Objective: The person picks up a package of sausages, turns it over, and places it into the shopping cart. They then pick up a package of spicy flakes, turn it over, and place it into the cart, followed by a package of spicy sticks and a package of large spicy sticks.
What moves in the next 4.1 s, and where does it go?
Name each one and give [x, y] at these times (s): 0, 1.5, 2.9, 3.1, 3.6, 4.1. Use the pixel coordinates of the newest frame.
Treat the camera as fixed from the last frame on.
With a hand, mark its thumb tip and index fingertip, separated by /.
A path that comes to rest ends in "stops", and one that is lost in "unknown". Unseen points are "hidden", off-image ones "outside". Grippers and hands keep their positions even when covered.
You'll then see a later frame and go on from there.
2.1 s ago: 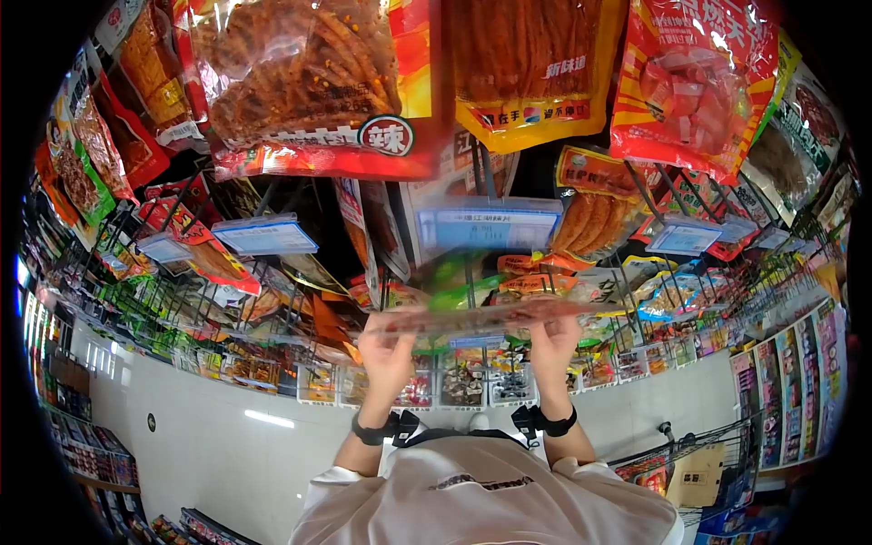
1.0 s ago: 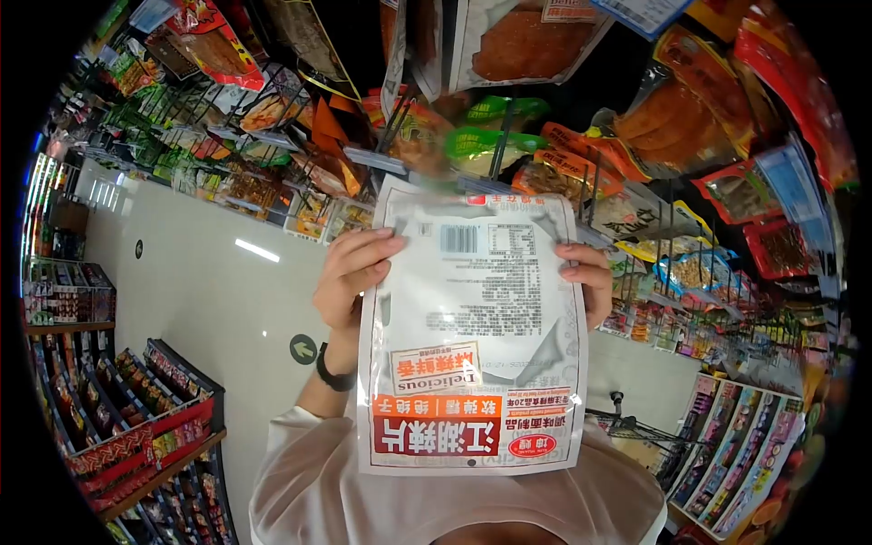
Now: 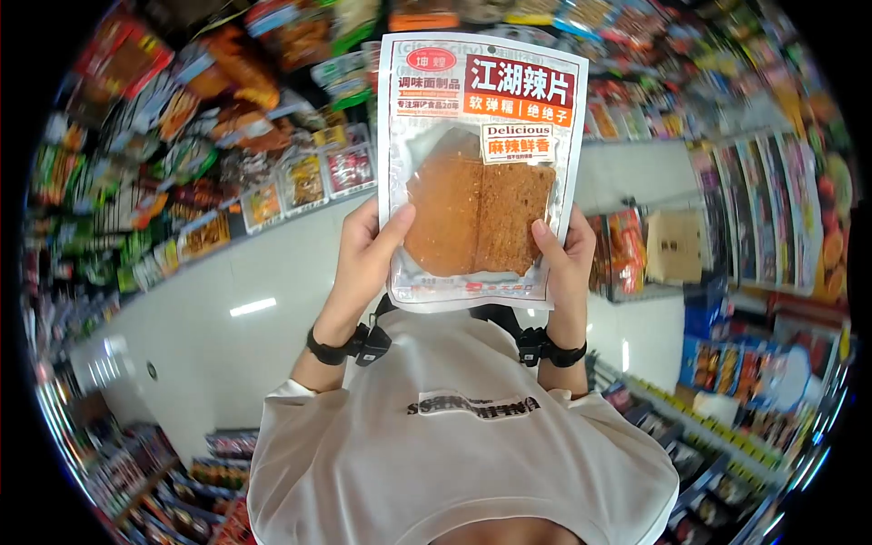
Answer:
white spicy flakes package with red label: [480, 173] [729, 264] [684, 251] [672, 255] [662, 239] [662, 239]
left hand: [408, 207]/[418, 205] [726, 270]/[725, 254] [690, 270]/[683, 265] [673, 275]/[667, 269] [668, 273]/[661, 265] [650, 293]/[646, 285]
right hand: [536, 222]/[538, 202] [734, 304]/[728, 296] [696, 271]/[695, 274] [685, 273]/[686, 274] [672, 262]/[672, 255] [669, 284]/[664, 281]

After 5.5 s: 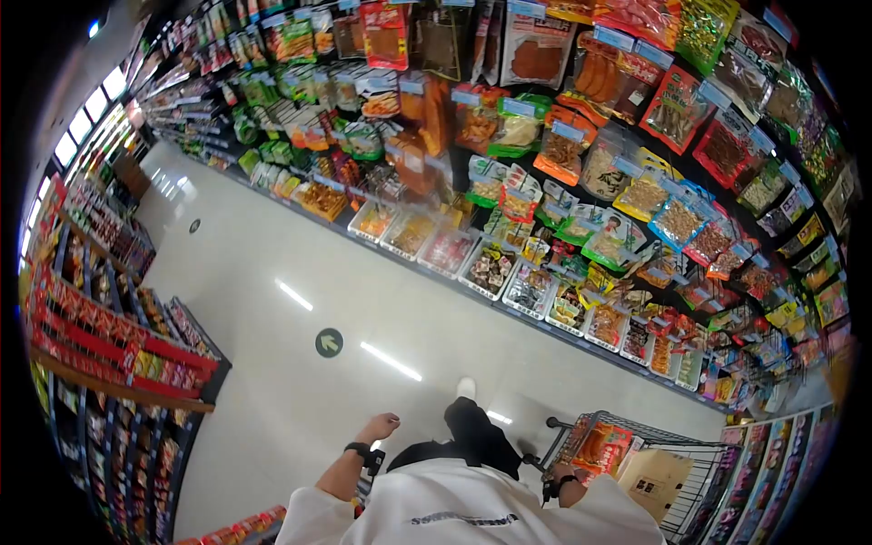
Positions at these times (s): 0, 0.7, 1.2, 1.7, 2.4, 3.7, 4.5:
white spicy sticks package with blue label: [484, 38] [484, 38] [484, 38] [484, 38] [481, 44] [433, 89] [455, 123]
left hand: [400, 422]/[398, 419] [428, 254]/[428, 252] [414, 154]/[420, 153] [395, 123]/[404, 120] [408, 116]/[415, 115] [396, 124]/[397, 125] [410, 166]/[404, 168]
right hand: [551, 466]/[553, 470] [545, 351]/[544, 348] [506, 123]/[505, 124] [463, 50]/[482, 43] [483, 55]/[485, 65] [449, 104]/[449, 107] [449, 171]/[449, 176]

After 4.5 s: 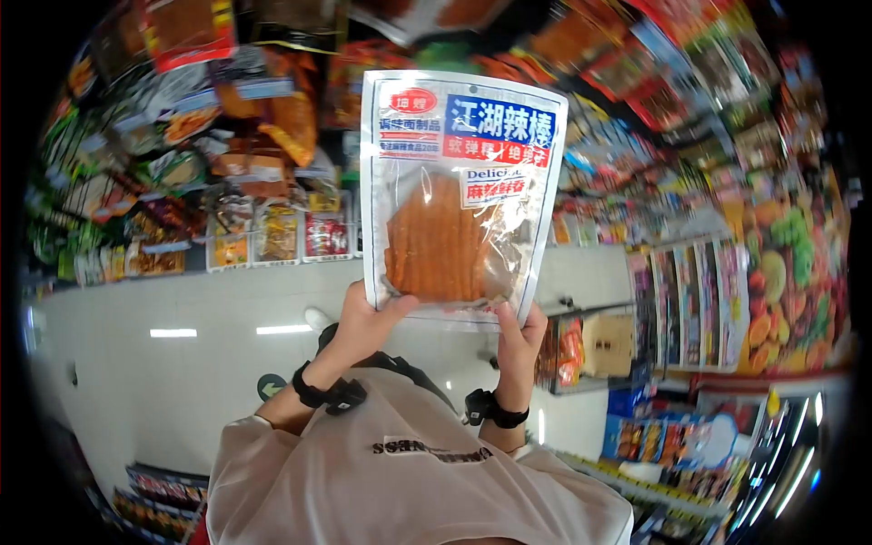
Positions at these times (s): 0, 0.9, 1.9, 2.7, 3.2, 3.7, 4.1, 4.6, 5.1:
white spicy sticks package with blue label: [459, 200] [640, 429] [632, 346] [629, 320] [624, 314] [682, 332] [669, 330] [652, 330] [593, 379]
left hand: [412, 299]/[398, 303] [625, 444]/[643, 411] [657, 348]/[659, 352] [659, 345]/[662, 348] [666, 344]/[668, 342] [677, 359]/[686, 338] [675, 344]/[674, 328] [670, 348]/[667, 344] [630, 373]/[633, 359]
right hand: [503, 305]/[495, 303] [642, 452]/[634, 450] [671, 382]/[676, 374] [675, 370]/[681, 361] [676, 367]/[695, 354] [667, 370]/[679, 356] [684, 373]/[683, 369] [681, 372]/[679, 366] [646, 389]/[647, 382]

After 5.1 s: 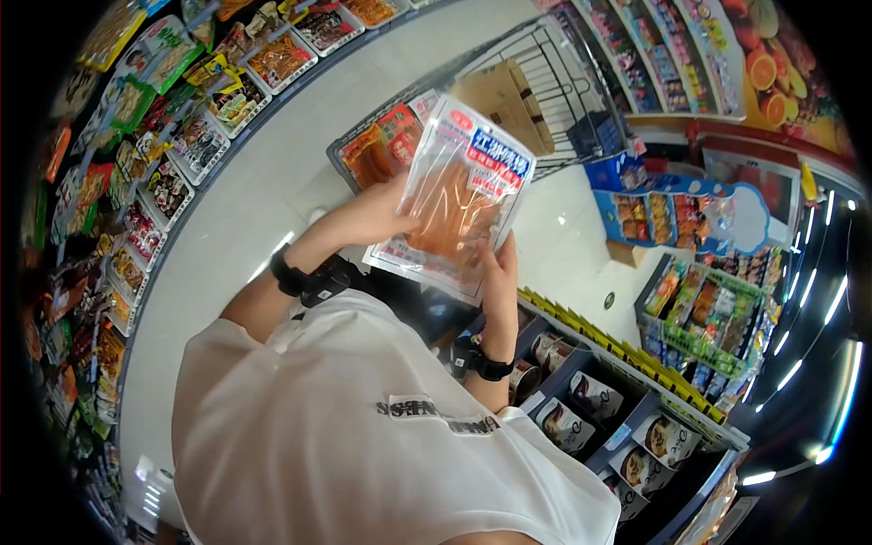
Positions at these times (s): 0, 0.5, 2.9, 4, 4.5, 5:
white spicy sticks package with blue label: [454, 198] [477, 207] [143, 310] stops
wire shopping cart: [497, 116] [497, 116] [457, 154] [393, 211] [370, 232] [336, 248]
left hand: [409, 221]/[418, 176] [434, 227]/[430, 204] [215, 347]/[218, 344] [167, 419]/[168, 413] [156, 418]/[155, 411] [145, 400]/[141, 391]
right hand: [481, 241]/[487, 217] [491, 231]/[493, 228] [378, 259]/[380, 236] [329, 289]/[332, 284] [274, 259]/[276, 257] [226, 244]/[231, 243]

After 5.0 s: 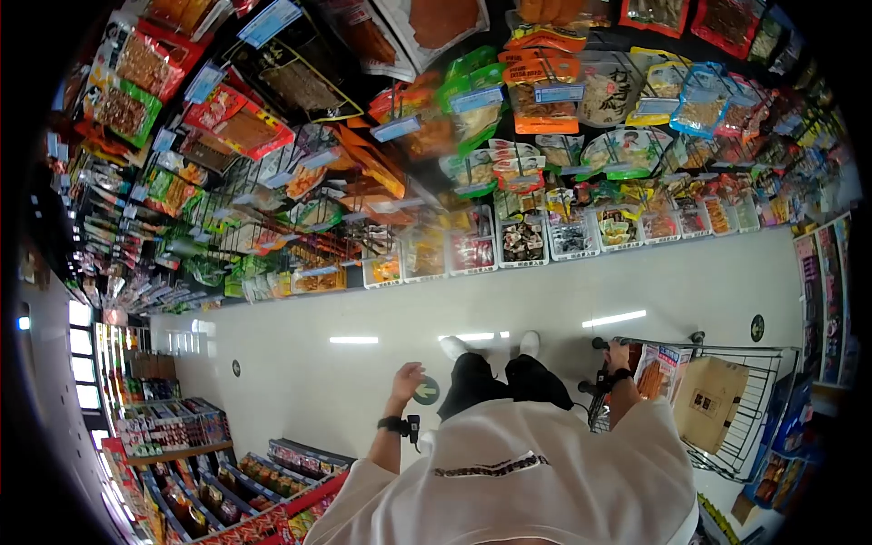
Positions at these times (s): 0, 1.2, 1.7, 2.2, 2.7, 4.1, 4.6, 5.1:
wire shopping cart: [698, 402] [654, 395] [654, 385] [655, 368] [652, 360] [616, 343] stops
left hand: [422, 374]/[422, 364] [378, 343]/[385, 333] [380, 348]/[385, 341] [376, 347]/[379, 339] [378, 348]/[382, 341] [298, 215]/[305, 209] [292, 186]/[300, 182] [267, 180]/[273, 177]
right hand: [610, 340]/[612, 342] [550, 317]/[556, 314] [544, 314]/[552, 315] [536, 325]/[543, 324] [536, 329]/[540, 327] [299, 81]/[310, 58] [307, 90]/[315, 87] [300, 116]/[309, 117]

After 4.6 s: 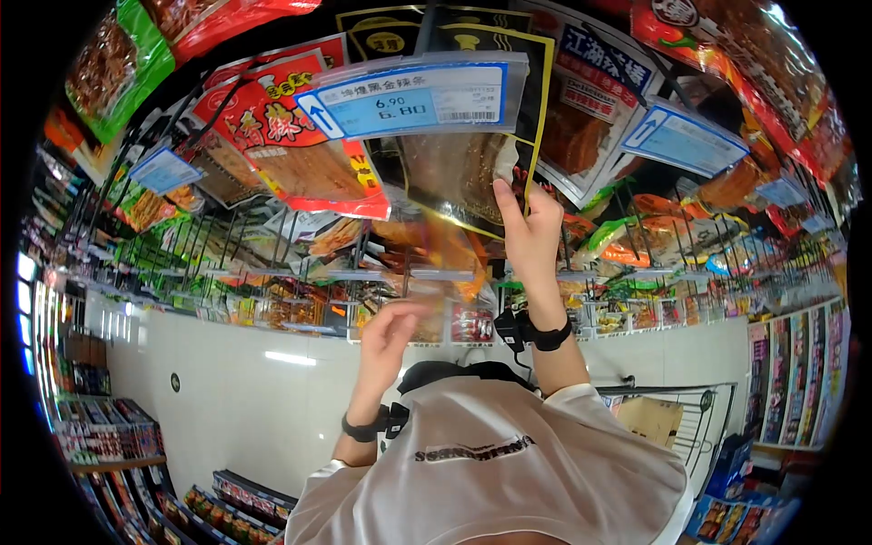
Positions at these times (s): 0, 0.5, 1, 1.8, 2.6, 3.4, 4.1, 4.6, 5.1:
black and gold spicy sticks package: [466, 136] [467, 170] [473, 182] [450, 319] [577, 509] outside [659, 516] [677, 515] [682, 514]
left hand: [413, 318]/[423, 311] [381, 309]/[392, 304] [345, 340]/[356, 336] [371, 401]/[362, 363] [481, 523]/[480, 516] outside [636, 517]/[637, 506] [653, 529]/[652, 520] [656, 524]/[656, 514]
right hand: [502, 186]/[503, 179] [503, 246]/[511, 249] [495, 269]/[503, 266] [482, 400]/[484, 388] outside outside [625, 544]/[626, 539] outside/[654, 539] [657, 544]/[660, 537]

